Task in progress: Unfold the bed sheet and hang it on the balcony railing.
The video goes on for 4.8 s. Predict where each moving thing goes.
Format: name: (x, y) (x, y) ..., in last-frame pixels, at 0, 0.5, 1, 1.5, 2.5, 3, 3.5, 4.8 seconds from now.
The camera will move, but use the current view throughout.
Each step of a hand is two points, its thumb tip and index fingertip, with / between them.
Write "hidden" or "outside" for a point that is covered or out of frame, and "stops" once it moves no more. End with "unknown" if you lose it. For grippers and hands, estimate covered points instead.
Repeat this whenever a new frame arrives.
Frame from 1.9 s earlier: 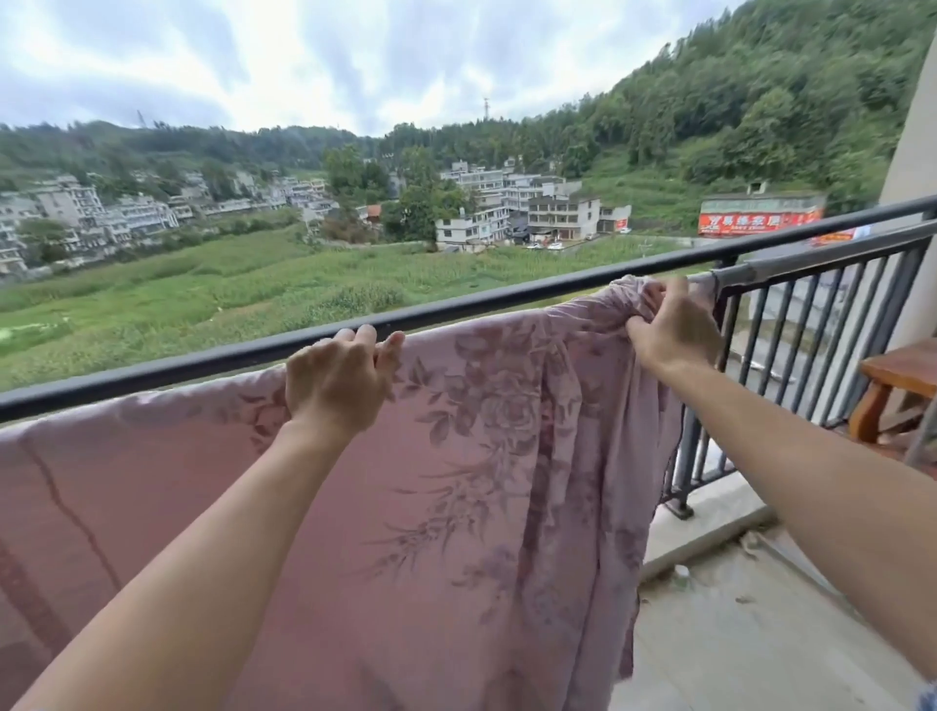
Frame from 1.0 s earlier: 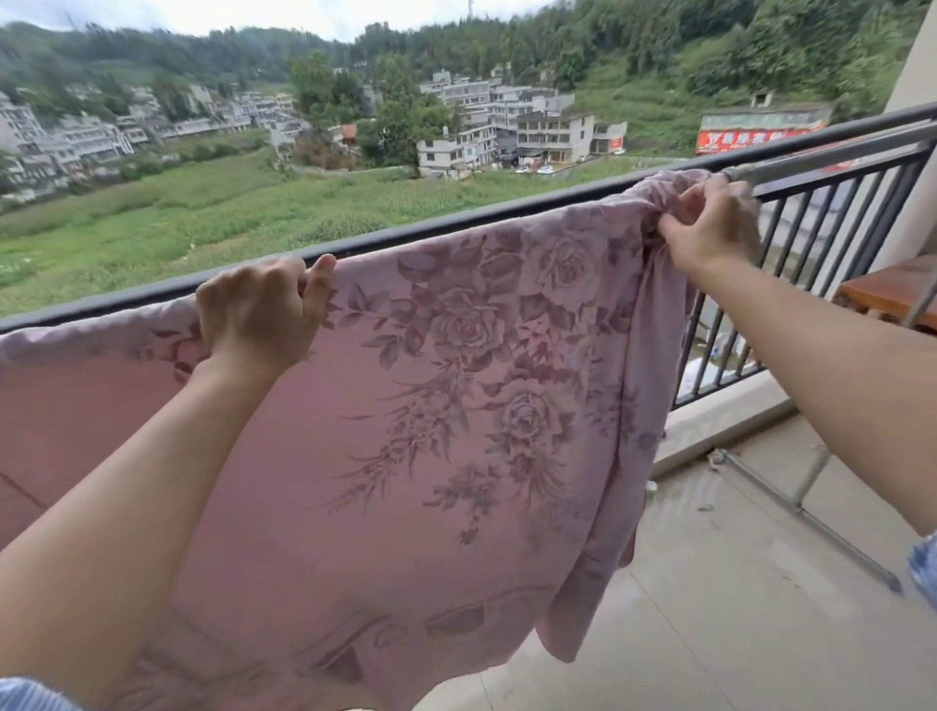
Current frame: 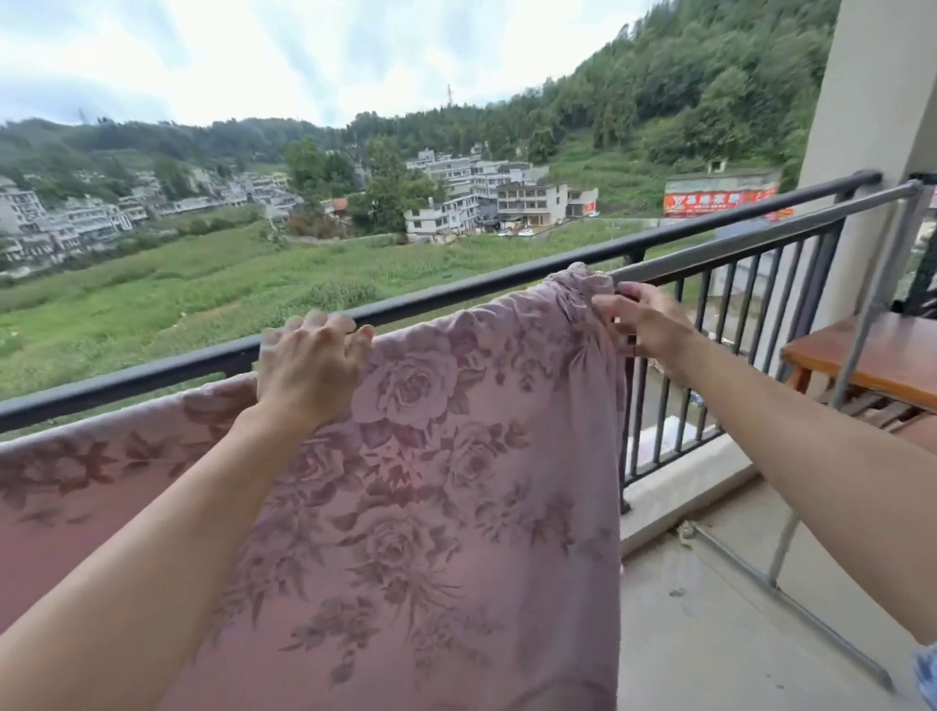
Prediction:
pink floral bed sheet: (381, 506) (464, 506) (519, 488) (512, 491) (502, 496) (563, 439) (616, 424) (759, 384)
left hand: (363, 323)/(346, 334) (495, 306)/(464, 327) (495, 309)/(465, 331) (493, 313)/(467, 328) (506, 317)/(469, 314) (620, 280)/(579, 288) (672, 257)/(632, 275) (768, 240)/(721, 244)
right hand: (595, 294)/(606, 295) (635, 285)/(641, 306) (631, 280)/(641, 255) (693, 254)/(692, 262) (702, 263)/(721, 262) (806, 196)/(806, 213) (778, 220)/(789, 231) (838, 217)/(834, 198)

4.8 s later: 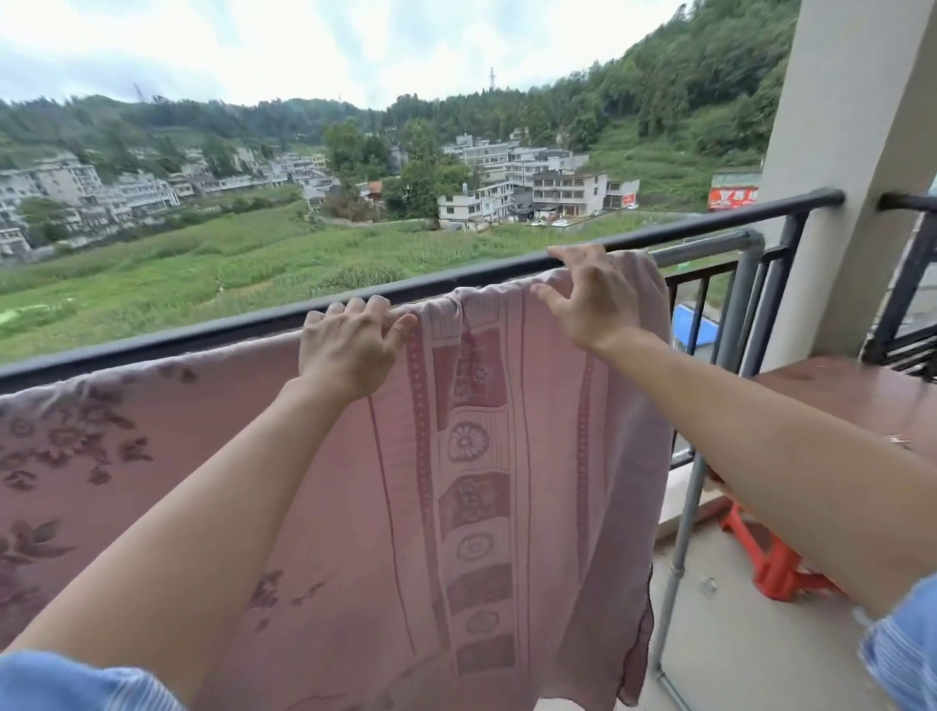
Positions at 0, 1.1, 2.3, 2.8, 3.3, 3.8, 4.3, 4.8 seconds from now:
pink floral bed sheet: (373, 506) (463, 438) (628, 383) (614, 382) (601, 380) (636, 385) (704, 395) (704, 401)
left hand: (410, 314)/(384, 309) (553, 285)/(517, 291) (638, 240)/(592, 281) (632, 242)/(594, 281) (683, 249)/(646, 262) (689, 246)/(649, 267) (724, 233)/(685, 253) (732, 252)/(697, 233)
right hand: (538, 283)/(553, 254) (708, 235)/(728, 256) (731, 264)/(744, 264) (743, 229)/(751, 225) (739, 226)/(757, 225) (813, 224)/(804, 234) (795, 224)/(785, 228) (774, 229)/(776, 229)

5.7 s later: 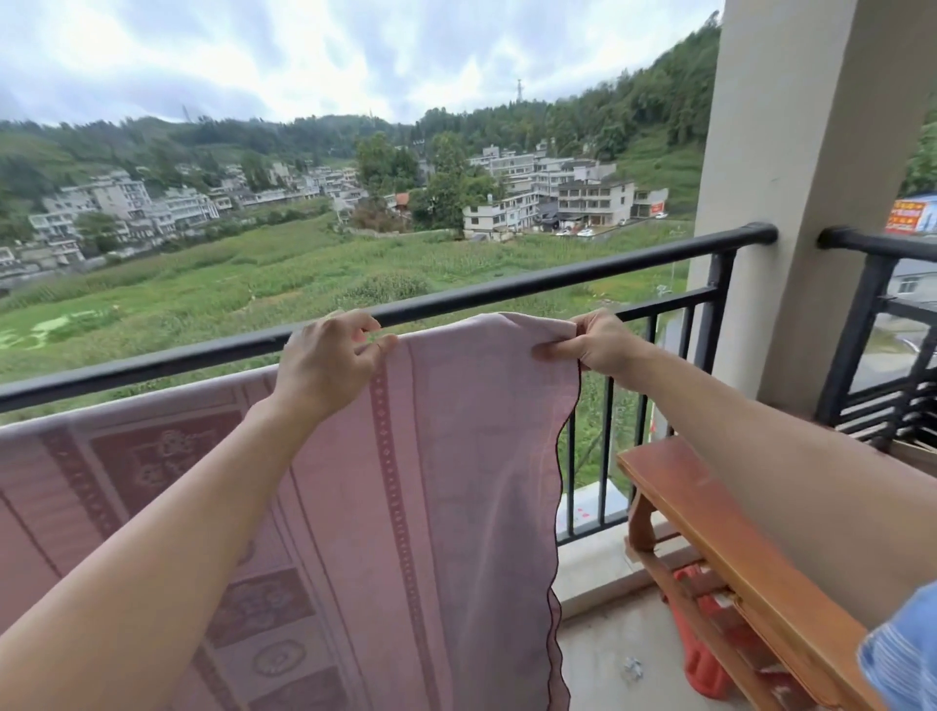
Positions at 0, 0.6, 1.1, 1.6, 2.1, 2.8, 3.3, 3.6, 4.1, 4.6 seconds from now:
pink floral bed sheet: (329, 528) outside outside outside outside outside outside outside outside outside
left hand: (391, 328)/(378, 328) (92, 463)/(107, 451) outside unknown
right hand: (535, 358)/(540, 352) (263, 389)/(253, 373) outside outside outside unknown

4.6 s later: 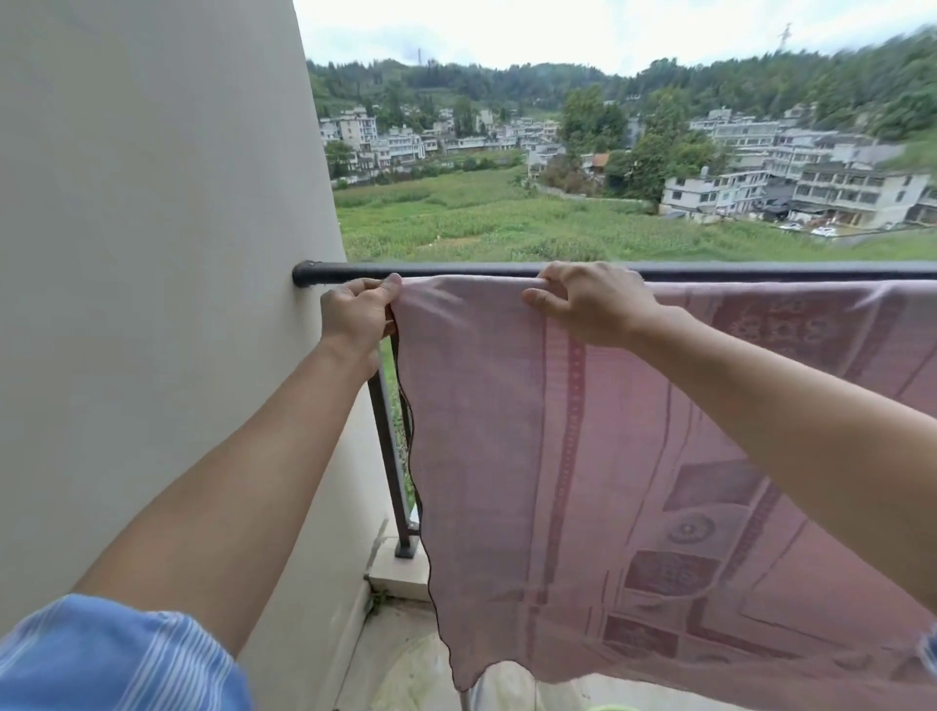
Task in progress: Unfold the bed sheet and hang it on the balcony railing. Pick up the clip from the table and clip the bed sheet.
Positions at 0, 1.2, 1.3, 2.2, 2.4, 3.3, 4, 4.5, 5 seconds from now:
pink floral bed sheet: (644, 491) (934, 506) (934, 506) (934, 506) (934, 506) (934, 506) hidden hidden hidden
left hand: (403, 275)/(392, 294) (908, 510)/(904, 500) outside outside outside outside outside outside outside
right hand: (525, 287)/(547, 286) outside outside outside outside unknown

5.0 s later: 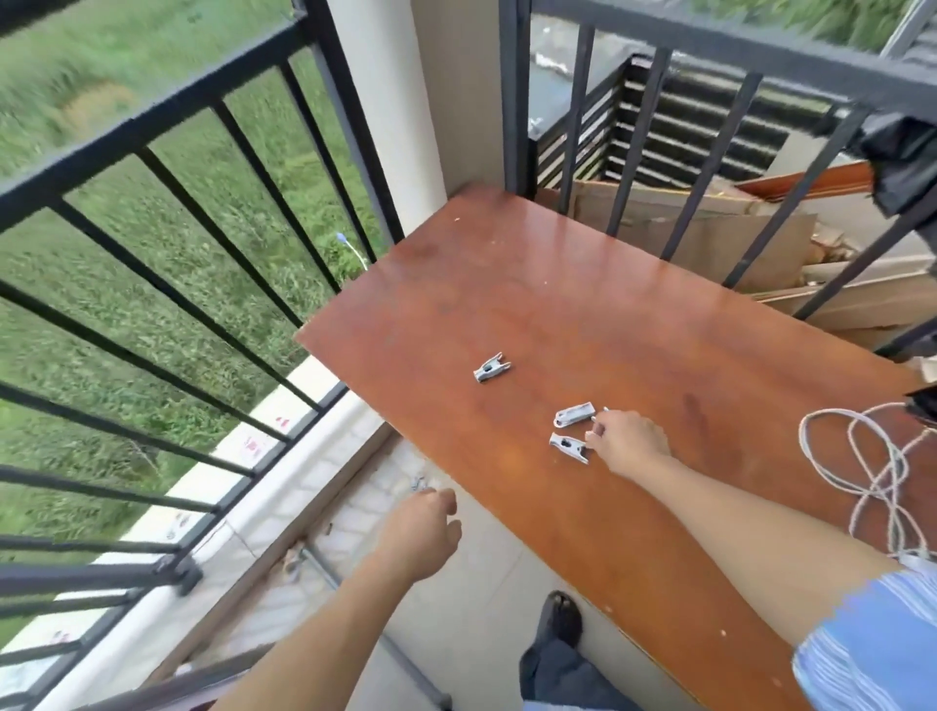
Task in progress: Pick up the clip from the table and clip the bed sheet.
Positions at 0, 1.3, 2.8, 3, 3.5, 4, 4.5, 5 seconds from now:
light grey plastic clip: (597, 428) outside outside outside outside outside outside outside
right hand: (591, 433)/(596, 441) outside outside outside outside outside (255, 583)/(273, 552) (560, 457)/(567, 444)

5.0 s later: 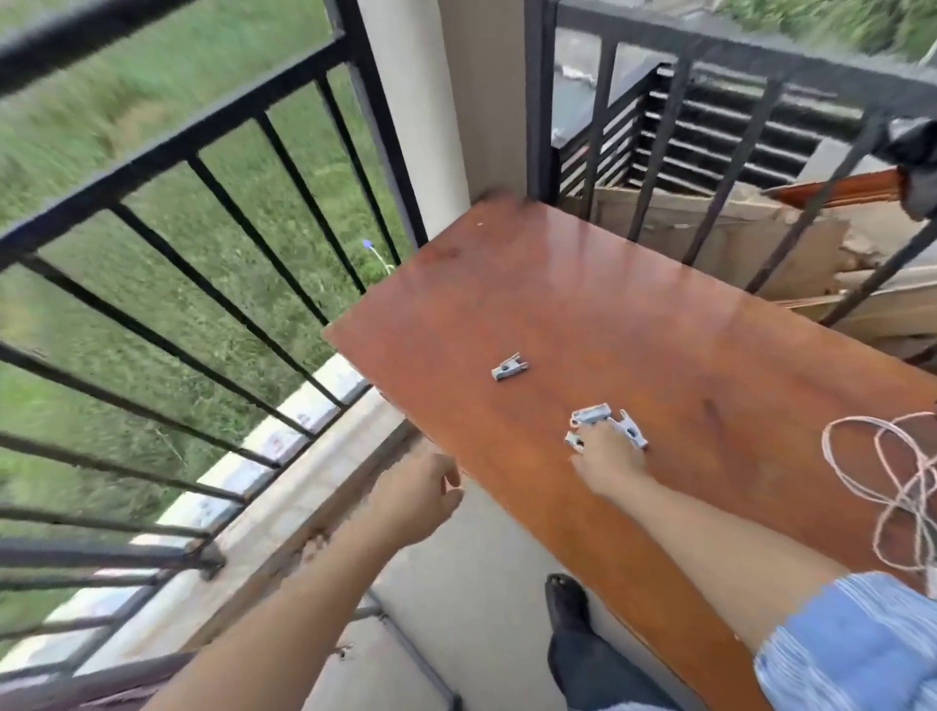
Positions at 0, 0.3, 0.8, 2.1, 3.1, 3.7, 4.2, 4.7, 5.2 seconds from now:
pink floral bed sheet: (80, 689) (80, 689) outside hidden hidden hidden hidden hidden outside
light grey plastic clip: (575, 441) (560, 446) (365, 510) (283, 514) (10, 643) (90, 610) (228, 580) (292, 584) (302, 634)
left hand: (458, 488)/(455, 483) (446, 537)/(446, 535) (154, 635)/(163, 622) outside outside outside outside outside/(1, 652) (63, 655)/(70, 661)
right hand: (573, 454)/(580, 442) (568, 448)/(574, 441) (371, 519)/(373, 505) (287, 520)/(292, 510) (20, 696)/(30, 672) (99, 629)/(132, 605) (237, 588)/(244, 570) (299, 590)/(310, 583) (310, 642)/(319, 645)

